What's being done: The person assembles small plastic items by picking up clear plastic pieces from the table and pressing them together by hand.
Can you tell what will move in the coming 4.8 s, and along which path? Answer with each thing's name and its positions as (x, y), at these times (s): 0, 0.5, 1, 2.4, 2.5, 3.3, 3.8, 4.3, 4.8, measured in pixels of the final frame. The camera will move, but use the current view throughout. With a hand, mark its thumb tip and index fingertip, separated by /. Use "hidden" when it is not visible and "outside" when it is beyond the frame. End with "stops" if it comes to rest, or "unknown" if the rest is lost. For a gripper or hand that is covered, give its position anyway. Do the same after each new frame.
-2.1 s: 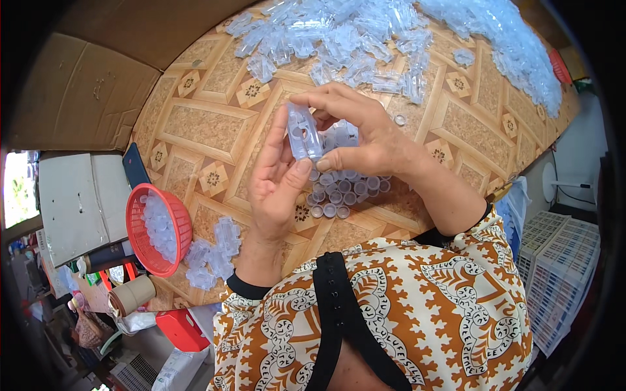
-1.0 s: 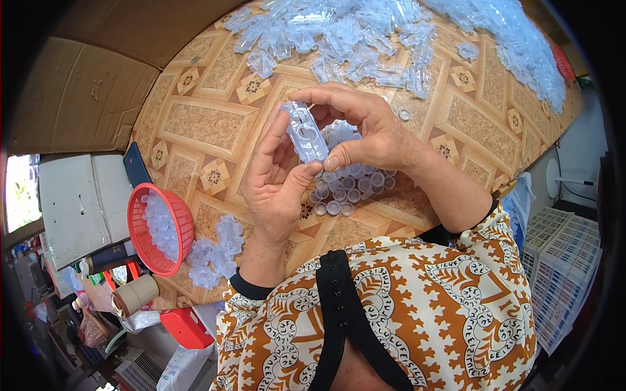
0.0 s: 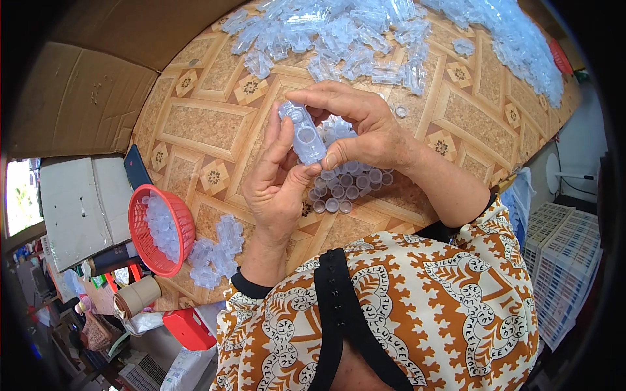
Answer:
clear plastic assembly: (303, 133) (289, 139) (299, 144) (336, 174) (337, 176) (340, 183) (314, 152) (230, 232) hidden
bunch of assembled clear plastic items: (215, 252) (215, 252) (215, 252) (215, 252) (215, 252) (215, 252) (215, 252) (205, 284) hidden
left hand: (315, 164)/(291, 118) (307, 158)/(276, 118) (312, 152)/(292, 126) (331, 176)/(313, 120) (335, 179)/(316, 119) (347, 192)/(322, 120) (322, 160)/(294, 112) (239, 234)/(221, 215) (217, 301)/(199, 295)
right hand: (325, 177)/(291, 96) (301, 152)/(301, 102) (401, 92)/(388, 83) (337, 161)/(328, 154) (337, 162)/(328, 155) (333, 175)/(337, 155) (315, 142)/(312, 133) (361, 292)/(329, 276) outside

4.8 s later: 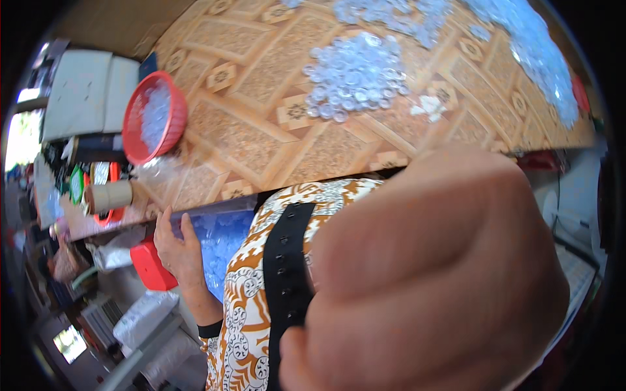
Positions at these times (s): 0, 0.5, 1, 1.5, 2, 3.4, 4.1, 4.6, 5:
clear plastic shell piece: hidden hidden (344, 23) (319, 40) (278, 29) (280, 33) stops
clear plastic shell piece: hidden hidden outside outside (289, 2) (299, 28) stops
clear plastic shell piece: hidden hidden hidden hidden hidden outside (334, 10) stops
left hand: (183, 218)/(167, 208) (316, 86)/(319, 67) (313, 44)/(314, 33) (300, 32)/(315, 25) (284, 41)/(278, 19) (293, 43)/(275, 24) stops
right hand: (215, 347)/(204, 333) outside (363, 38)/(359, 31) (348, 51)/(340, 41) (320, 14)/(309, 5) (320, 0)/outside (345, 11)/(335, 4) (351, 0)/outside outside

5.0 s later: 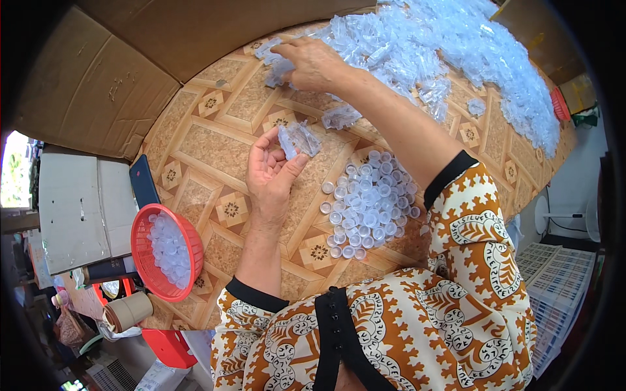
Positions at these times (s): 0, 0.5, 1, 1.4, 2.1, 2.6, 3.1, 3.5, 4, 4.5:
clear plastic shell piece: (287, 143) (287, 145) (292, 143) (313, 161) (315, 165) (328, 174) (317, 162) stops
clear plastic shell piece: hidden (337, 42) (299, 137) (326, 152) (343, 140) (344, 144) (334, 125) hidden hidden hidden
left hand: (304, 156)/(280, 128) (304, 159)/(280, 132) (314, 165)/(282, 126) (329, 184)/(300, 139) (332, 195)/(303, 142) (342, 204)/(317, 148) (327, 186)/(305, 143) (322, 187)/(305, 150) (320, 181)/(305, 147) (318, 182)/(305, 149)
right hand: (290, 68)/(276, 51) (331, 47)/(329, 35) (318, 147)/(298, 108) (334, 186)/(321, 121) (366, 126)/(349, 130) (359, 116)/(351, 149) (373, 101)/(362, 92) (461, 96)/(463, 88) (431, 95)/(441, 84) (448, 90)/(455, 86)

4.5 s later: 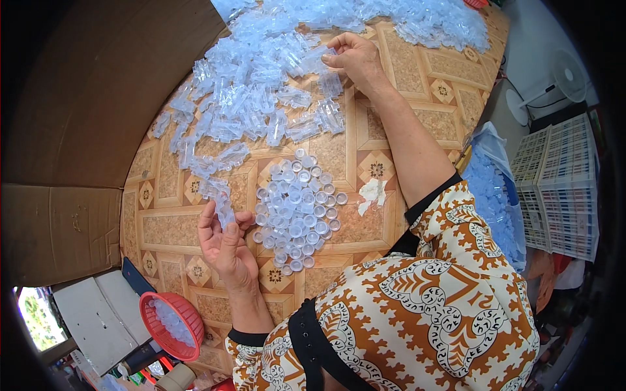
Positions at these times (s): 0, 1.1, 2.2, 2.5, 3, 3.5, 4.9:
clear plastic shell piece: (225, 211) (225, 210) (249, 222) (255, 228) (228, 192) (216, 183) (229, 200)
left hand: (232, 225)/(214, 202) (230, 225)/(213, 205) (264, 239)/(239, 212) (275, 246)/(239, 218) (245, 211)/(208, 181) (233, 200)/(194, 172) (248, 219)/(215, 189)
right hand: (324, 59)/(329, 49) (308, 58)/(298, 47) (254, 224)/(230, 198) (264, 232)/(233, 195) (247, 215)/(217, 166) (235, 208)/(200, 158) (250, 218)/(217, 183)

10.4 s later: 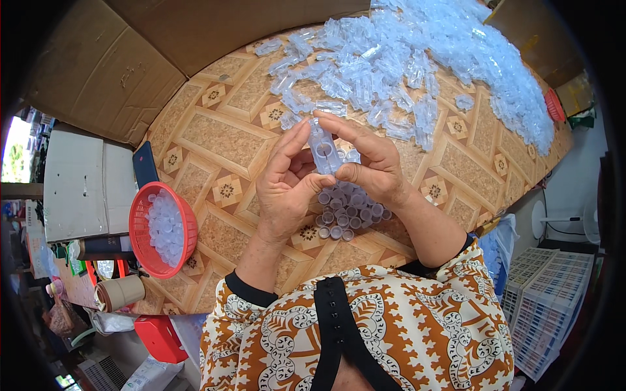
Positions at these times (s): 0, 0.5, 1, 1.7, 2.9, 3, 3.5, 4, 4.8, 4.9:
clear plastic shell piece: (324, 149) (322, 149) (302, 155) (325, 166) (342, 178) (342, 178) (339, 186) (336, 186) (334, 192) (330, 192)
left hand: (331, 178)/(308, 125) (329, 177)/(309, 126) (321, 160)/(301, 127) (336, 175)/(322, 153) (350, 186)/(333, 154) (351, 189)/(334, 152) (346, 196)/(334, 152) (344, 195)/(326, 146) (325, 200)/(340, 161) (322, 201)/(337, 161)

